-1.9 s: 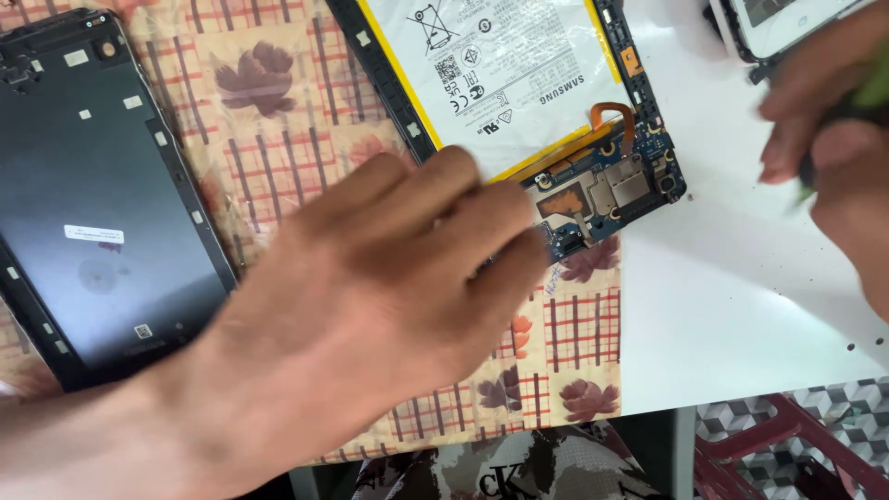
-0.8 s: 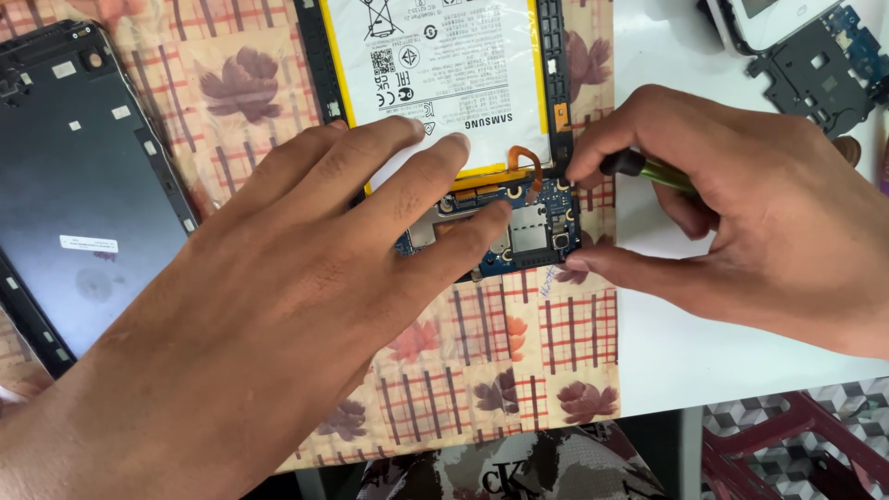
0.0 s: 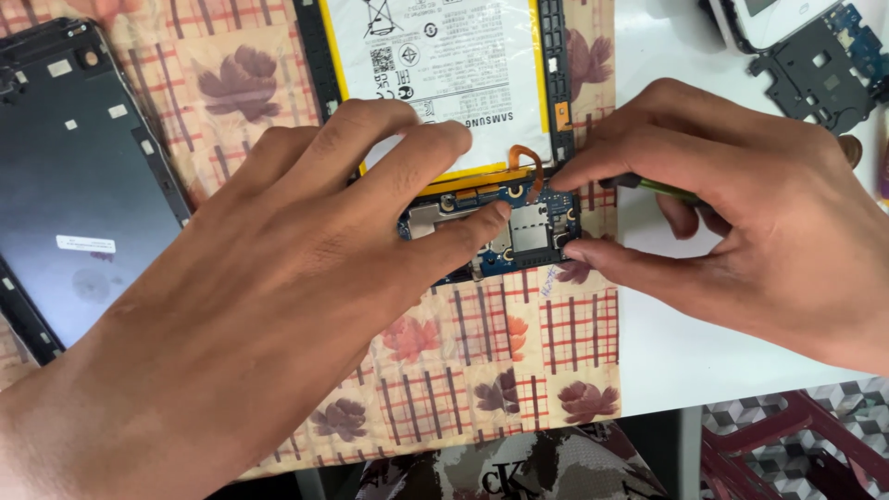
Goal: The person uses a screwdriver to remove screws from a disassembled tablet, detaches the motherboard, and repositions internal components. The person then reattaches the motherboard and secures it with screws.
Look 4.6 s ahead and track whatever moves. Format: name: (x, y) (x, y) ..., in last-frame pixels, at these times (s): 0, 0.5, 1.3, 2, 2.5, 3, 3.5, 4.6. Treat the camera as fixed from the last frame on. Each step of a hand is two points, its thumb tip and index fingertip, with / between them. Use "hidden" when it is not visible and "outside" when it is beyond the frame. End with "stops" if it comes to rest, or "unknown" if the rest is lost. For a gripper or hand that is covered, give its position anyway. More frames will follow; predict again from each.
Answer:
blue tablet motherboard: (489, 233) (479, 230) (471, 239) (477, 232) (476, 232) (484, 231) (473, 243) (463, 232)
left hand: (313, 305)/(476, 197) (411, 277)/(414, 264) (314, 264)/(422, 183) (377, 298)/(429, 261) (393, 284)/(459, 246) (464, 284)/(463, 265) (454, 282)/(452, 264) (405, 271)/(430, 178)
right hand: (582, 254)/(563, 191) (591, 265)/(574, 204) (599, 272)/(582, 209) (593, 268)/(574, 209) (591, 272)/(579, 220) (593, 273)/(577, 220) (593, 268)/(578, 219) (576, 295)/(577, 210)

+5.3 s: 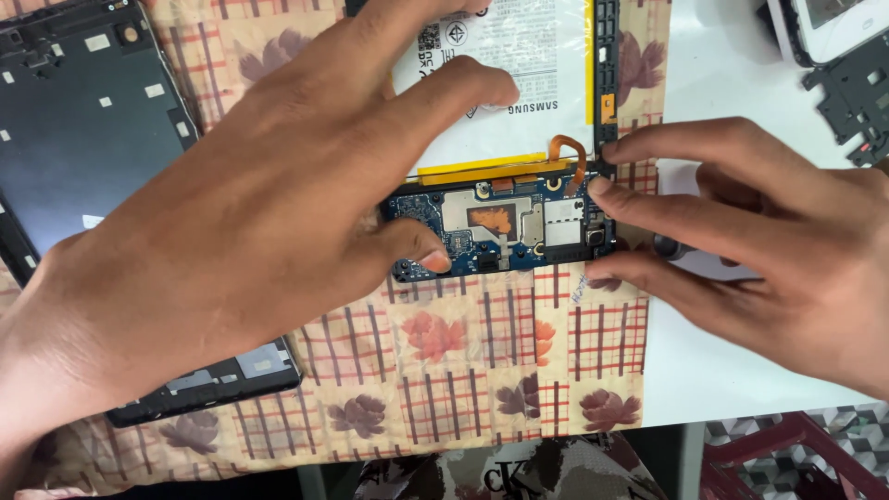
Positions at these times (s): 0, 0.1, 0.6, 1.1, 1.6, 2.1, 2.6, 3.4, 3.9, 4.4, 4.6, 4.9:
blue tablet motherboard: (501, 224) (502, 224) (502, 225) (502, 222) (498, 225) (506, 222) (505, 225) (518, 252) (541, 286) (541, 289) (510, 302) (510, 317)
green and black screwdriver: (671, 247) (673, 243) (686, 232) (707, 234) (704, 241) (705, 235) (672, 266) (670, 266) (672, 284) (675, 301) (685, 302) (784, 294)
left hand: (427, 242)/(495, 98) (430, 243)/(498, 102) (430, 244)/(530, 161) (415, 288)/(500, 184) (419, 278)/(486, 184) (404, 280)/(461, 184) (429, 257)/(426, 241) (469, 257)/(475, 227) (482, 320)/(487, 266) (496, 325)/(489, 270) (490, 310)/(497, 265) (503, 450)/(503, 394)
right hand: (615, 284)/(605, 205) (621, 281)/(605, 204) (621, 264)/(601, 197) (641, 253)/(604, 201) (617, 273)/(602, 195) (627, 260)/(618, 171) (620, 270)/(610, 199) (606, 307)/(613, 219) (618, 341)/(624, 247) (614, 350)/(634, 250) (622, 356)/(629, 252) (672, 344)/(649, 269)

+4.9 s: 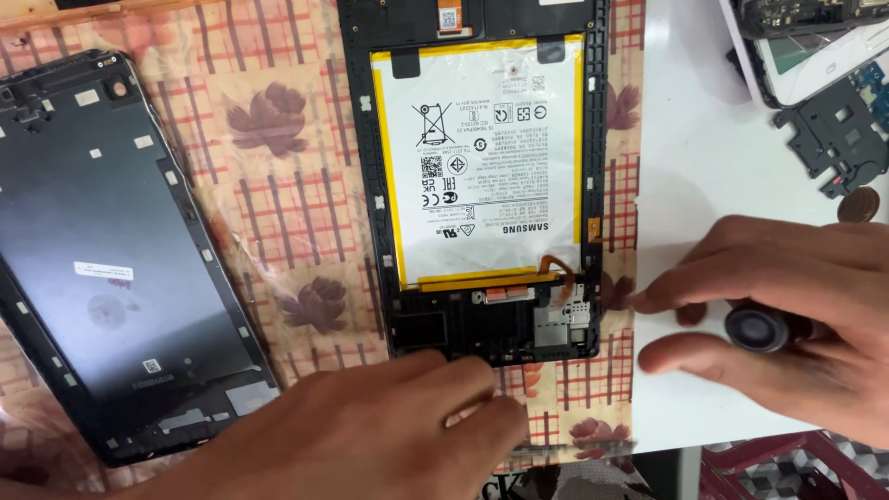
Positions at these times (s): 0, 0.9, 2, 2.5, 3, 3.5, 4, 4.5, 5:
blue tablet motherboard: (498, 355) (501, 409) stops
green and black screwdriver: (767, 326) (660, 332) (657, 344) (658, 344) (655, 345) (656, 337) (657, 327) (655, 327) (839, 256)
left hand: (493, 490)/(493, 429) (432, 304)/(443, 235) (406, 289)/(436, 235) (400, 365)/(443, 293) (445, 352)/(440, 308) (402, 364)/(415, 318) (416, 344)/(391, 336) (433, 367)/(430, 310) (434, 367)/(431, 313)
right hand: (659, 375)/(635, 299) (598, 346)/(605, 292) (599, 361)/(598, 311) (603, 363)/(617, 313) (601, 362)/(613, 316) (582, 373)/(567, 317) (575, 377)/(540, 315) (586, 355)/(546, 314) (728, 283)/(735, 224)

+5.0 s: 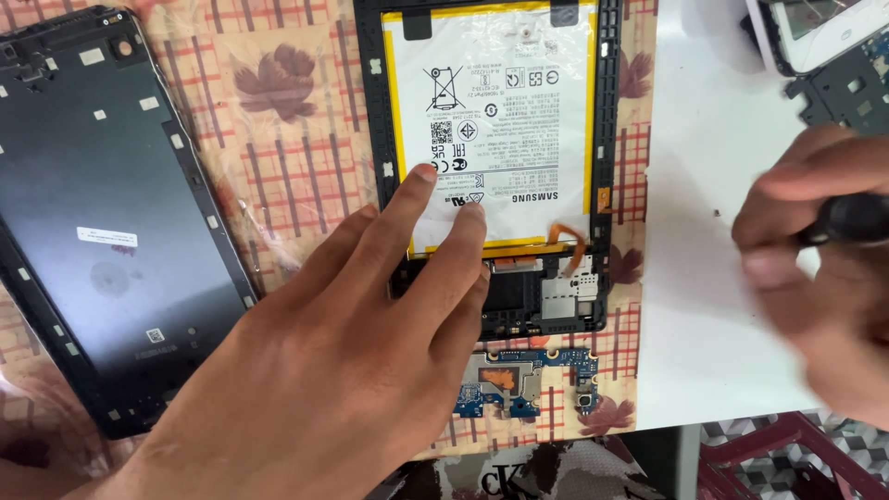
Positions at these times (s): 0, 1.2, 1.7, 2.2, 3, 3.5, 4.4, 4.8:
opened Samsung tablet with white battery: (489, 125) (507, 98) (494, 38) (490, 47) (501, 59) stops
blue tablet motherboard: (506, 381) (526, 375) (558, 242) (550, 247) (530, 231) stops
green and black screwdriver: (847, 222) (620, 385) (677, 232) (670, 211) (665, 248) (665, 248) (680, 236) (685, 230)
left hand: (442, 335)/(438, 282) (423, 325)/(483, 233) (411, 292)/(470, 174) (443, 338)/(484, 168) (471, 277)/(450, 192) (402, 263)/(452, 208) (441, 293)/(411, 240) (387, 237)/(413, 229)
right hand: (734, 255)/(743, 193) (611, 411)/(595, 333) (651, 291)/(642, 201) (619, 250)/(617, 179) (634, 267)/(612, 205) (614, 267)/(600, 220) (611, 257)/(602, 208) (670, 222)/(606, 202)

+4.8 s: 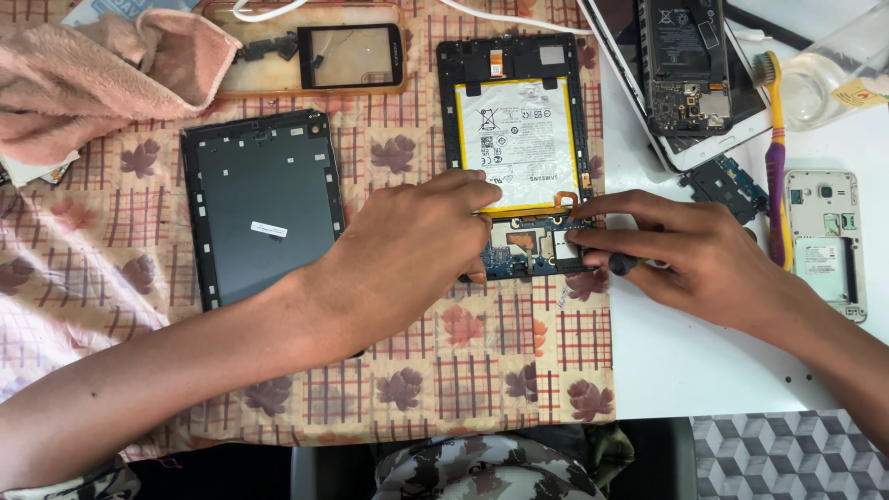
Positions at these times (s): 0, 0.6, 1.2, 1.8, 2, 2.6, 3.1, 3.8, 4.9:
green and black screwdriver: (632, 264) (653, 249) (658, 247) (673, 185) (673, 187) (662, 226) (666, 229) (652, 232) (653, 230)
left hand: (438, 247)/(456, 242) (423, 252)/(456, 234) (418, 241)/(455, 237) (436, 242)/(458, 238) (444, 240)/(469, 226) (509, 287)/(493, 222) (499, 273)/(486, 232) (500, 281)/(485, 235) (502, 265)/(501, 208)
right hand: (623, 262)/(580, 243) (617, 260)/(579, 237) (605, 272)/(588, 234) (601, 249)/(594, 216) (609, 242)/(593, 212) (609, 269)/(591, 207) (613, 265)/(600, 203) (609, 268)/(592, 215) (617, 249)/(597, 213)

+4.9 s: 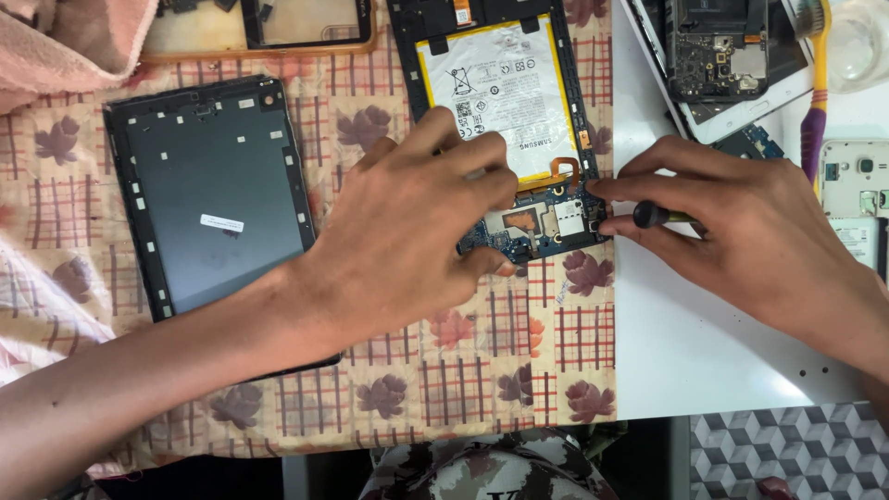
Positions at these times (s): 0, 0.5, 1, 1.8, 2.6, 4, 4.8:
blue tablet motherboard: (525, 226) (522, 226) (519, 227) (519, 223) (538, 246) (539, 223) (529, 233)
green and black screwdriver: (667, 215) (678, 210) (681, 198) (693, 171) (710, 219) (702, 181) (676, 201)
left hand: (495, 258)/(493, 193) (481, 267)/(493, 204) (460, 259)/(496, 208) (457, 251)/(488, 198) (479, 252)/(508, 233) (483, 174)/(502, 162) (472, 239)/(500, 219)
right hand: (624, 236)/(603, 195) (611, 245)/(597, 207) (609, 242)/(603, 205) (612, 231)/(605, 200) (636, 246)/(637, 223) (628, 222)/(620, 194) (601, 230)/(605, 176)

